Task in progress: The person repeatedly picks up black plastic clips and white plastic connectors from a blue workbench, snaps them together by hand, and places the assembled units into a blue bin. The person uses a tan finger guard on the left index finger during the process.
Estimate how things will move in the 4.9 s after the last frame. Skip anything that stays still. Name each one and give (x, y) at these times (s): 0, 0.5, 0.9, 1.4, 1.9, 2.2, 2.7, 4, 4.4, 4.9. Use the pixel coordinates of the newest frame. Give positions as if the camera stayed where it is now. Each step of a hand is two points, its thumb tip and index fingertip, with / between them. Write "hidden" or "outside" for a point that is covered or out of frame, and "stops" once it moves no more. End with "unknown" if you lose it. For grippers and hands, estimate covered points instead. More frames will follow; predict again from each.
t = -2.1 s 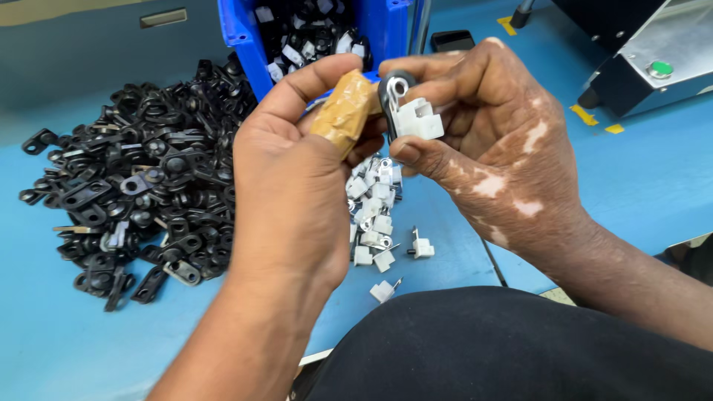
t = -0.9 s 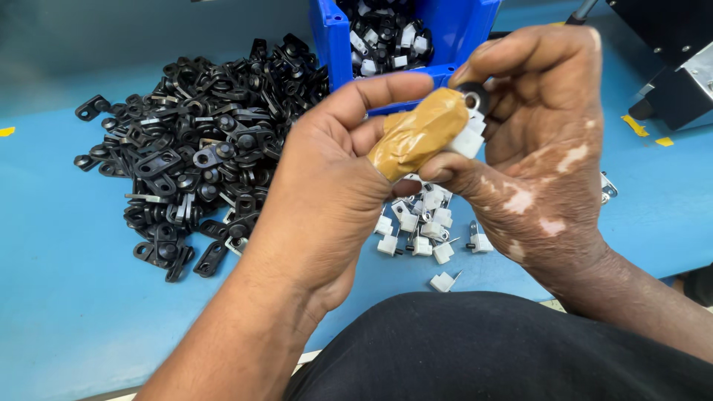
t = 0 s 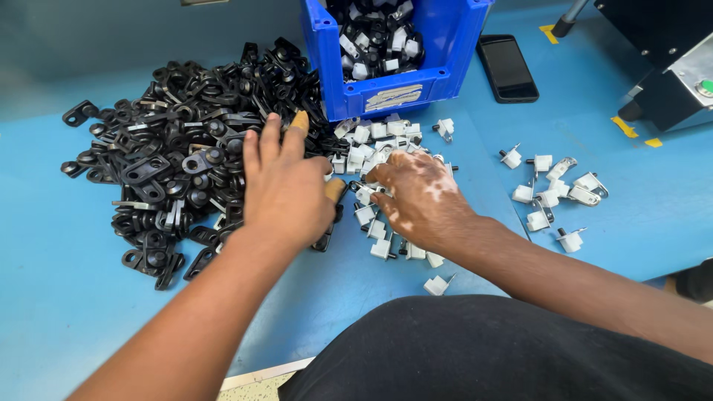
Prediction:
small bunch of white connectors: (554, 192) (554, 192) (554, 192) (554, 192) (554, 192) (582, 175) (606, 172) (465, 187) hidden hidden
white plastic connector: hidden hidden (439, 166) (494, 242) (494, 242) (494, 242) (494, 242) hidden hidden hidden
black plastic clip: hidden hidden hidden hidden hidden hidden hidden (335, 202) (336, 196) (313, 198)
left hand: (337, 189)/(325, 176) (338, 186)/(332, 169) (367, 201)/(356, 199) (348, 193)/(344, 174) (342, 190)/(350, 175) (407, 187)/(397, 173) (532, 195)/(574, 115) (332, 210)/(334, 185) (345, 207)/(334, 194) (299, 208)/(296, 171)
right hand: (372, 200)/(374, 182) (373, 188)/(375, 175) (455, 142)/(463, 136) (505, 180)/(493, 177) (571, 217)/(646, 154) (555, 220)/(600, 155) (565, 232)/(625, 138) (443, 263)/(487, 171) (414, 226)/(424, 168) (360, 187)/(348, 181)

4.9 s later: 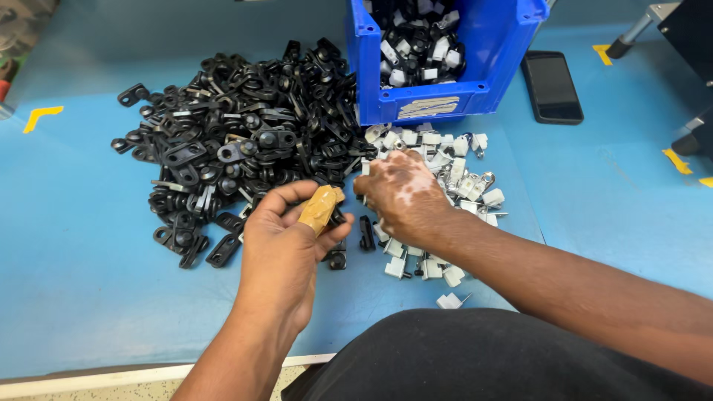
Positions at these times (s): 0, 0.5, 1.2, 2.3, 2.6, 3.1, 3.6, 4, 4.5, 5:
black plastic clip: (334, 216) (369, 210) (355, 232) (263, 234) (391, 161) (506, 197) (500, 199) (551, 129) (518, 164) (513, 148)
white plastic connector: hidden (471, 200) (570, 218) (578, 221) (598, 186) (537, 179) (536, 188) (573, 119) (546, 136) (557, 128)
left hand: (320, 224)/(322, 189) (354, 210)/(369, 192) (339, 233)/(354, 205) (272, 218)/(274, 187) (372, 174)/(375, 145) (472, 197)/(496, 176) (482, 182)/(501, 189) (544, 147)/(558, 109) (505, 141)/(507, 118) (480, 130)/(483, 118)
right hand: (383, 207)/(372, 198) (482, 187)/(467, 197) (582, 202)/(566, 212) (598, 208)/(580, 222) (620, 174)/(606, 178) (541, 198)/(537, 173) (542, 208)/(539, 173) (573, 125)/(546, 118) (533, 169)/(569, 118) (539, 152)/(571, 108)

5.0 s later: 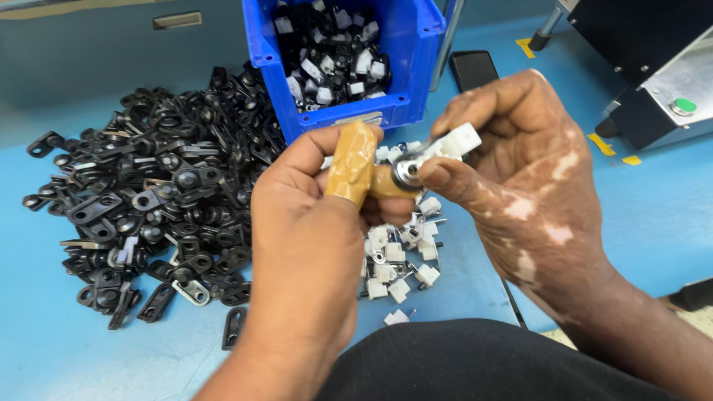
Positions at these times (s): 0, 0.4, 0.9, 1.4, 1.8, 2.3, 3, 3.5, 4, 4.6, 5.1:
black plastic clip: (418, 169) (445, 138) (416, 118) (425, 145) (401, 166) hidden hidden hidden hidden hidden hidden
white plastic connector: (455, 144) (475, 134) (451, 124) (420, 171) (414, 178) hidden hidden hidden hidden hidden hidden
black plastic clip: (234, 329) (234, 329) (234, 329) (231, 327) (230, 327) (229, 326) (313, 232) (352, 195) (349, 157) hidden (372, 175)
white plastic connector: hidden hidden hidden hidden hidden hidden (362, 169) (378, 150) (382, 151) (395, 108) (396, 130)
left hand: (384, 154)/(388, 140) (398, 147)/(389, 117) (382, 153)/(370, 91) (390, 156)/(388, 113) (379, 190)/(370, 144) (254, 342)/(234, 315) (313, 187)/(303, 185) (327, 170)/(342, 157) (329, 148)/(359, 153) (382, 147)/(357, 77) (358, 121)/(349, 82)
right hand: (437, 173)/(463, 124) (422, 154)/(433, 120) (421, 135)/(424, 98) (398, 203)/(434, 146) (380, 199)/(404, 163) (398, 159)/(387, 143) (364, 187)/(360, 154) (388, 174)/(388, 139) (391, 165)/(387, 136) (398, 143)/(395, 97) (409, 164)/(420, 109)

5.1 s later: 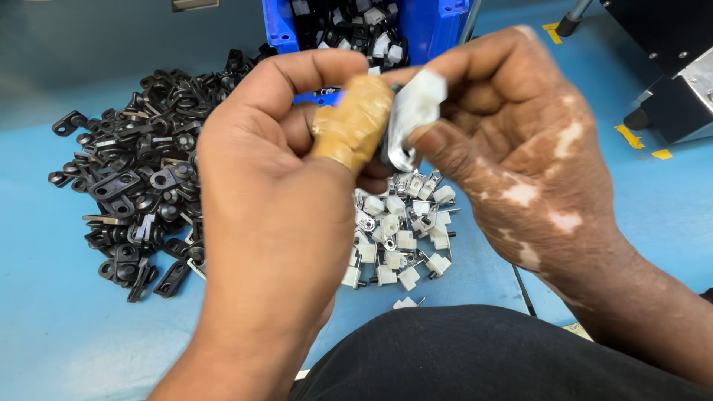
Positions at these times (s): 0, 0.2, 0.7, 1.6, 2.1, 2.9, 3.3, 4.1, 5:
black plastic clip: (392, 139) (414, 126) (437, 86) (404, 107) (453, 105) (402, 168) hidden hidden hidden
white plastic connector: (419, 106) (443, 102) (507, 83) (438, 137) (451, 158) (407, 200) hidden hidden hidden
black plastic clip: hidden hidden hidden hidden hidden hidden (285, 304) (329, 191) (428, 145)
white plastic connector: hidden hidden hidden hidden hidden hidden hidden (351, 175) (424, 98)
left hand: (378, 95)/(370, 53) (393, 121)/(381, 89) (415, 46)/(417, 30) (382, 99)/(366, 25) (411, 136)/(402, 81) (342, 188)/(366, 173) (269, 318)/(267, 290) (302, 238)/(310, 186) (396, 130)/(388, 93)
right hand: (431, 142)/(446, 84) (422, 131)/(469, 67) (453, 109)/(480, 68) (419, 180)/(458, 106) (388, 209)/(466, 126) (387, 258)/(390, 171) (389, 122)/(402, 73) (344, 204)/(344, 175) (419, 123)/(410, 82)

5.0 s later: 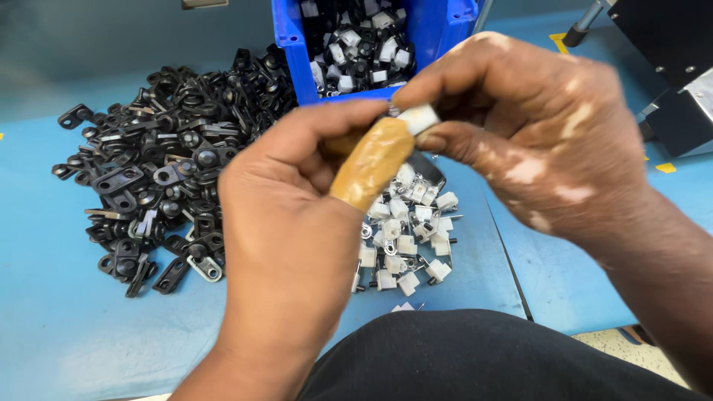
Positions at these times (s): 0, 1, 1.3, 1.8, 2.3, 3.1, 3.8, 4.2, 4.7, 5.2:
black plastic clip: (421, 163) (410, 144) (435, 137) (433, 45) (452, 96) (482, 77) (444, 96) (465, 95) (417, 229) hidden
white plastic connector: (418, 119) (442, 124) (446, 108) (471, 48) (496, 61) (532, 80) (454, 114) (458, 136) (426, 230) hidden
left hand: (391, 148)/(384, 113) (366, 132)/(399, 131) (393, 145)/(405, 124) (427, 107)/(410, 27) (438, 78)/outside (411, 114)/(379, 37) (417, 93)/(396, 13) (437, 83)/(425, 33) (338, 207)/(327, 180) (247, 296)/(232, 263)
right hand: (413, 143)/(404, 103) (454, 127)/(455, 113) (452, 127)/(443, 91) (474, 74)/(473, 48) (475, 103)/(515, 52) (457, 91)/(498, 52) (444, 138)/(477, 70) (428, 170)/(471, 96) (416, 198)/(421, 169) (356, 172)/(362, 147)

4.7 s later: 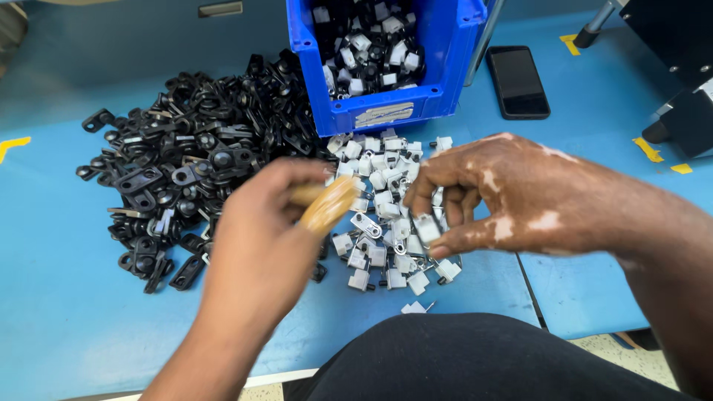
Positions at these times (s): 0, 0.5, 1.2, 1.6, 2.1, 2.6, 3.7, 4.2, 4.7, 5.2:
black plastic clip: hidden (248, 263) (344, 199) (351, 166) (348, 154) (381, 139) (437, 91) (393, 75) (389, 88) (415, 71)
white plastic connector: hidden hidden (368, 168) (377, 134) (374, 139) (394, 101) (464, 80) (461, 64) (398, 125) (423, 104)
left hand: (340, 206)/(331, 180) (250, 294)/(237, 261) (315, 243)/(340, 175) (309, 171)/(337, 164) (317, 153)/(350, 163) (381, 140)/(367, 92) (376, 139)/(361, 89) (358, 94)/(352, 35) (363, 102)/(352, 55) (375, 113)/(379, 50)
right hand: (418, 198)/(423, 170) (359, 173)/(365, 147) (364, 162)/(377, 152) (383, 148)/(371, 111) (387, 153)/(374, 122) (399, 108)/(400, 84) (406, 121)/(441, 56) (412, 93)/(417, 71) (372, 139)/(396, 79) (396, 142)/(446, 81)

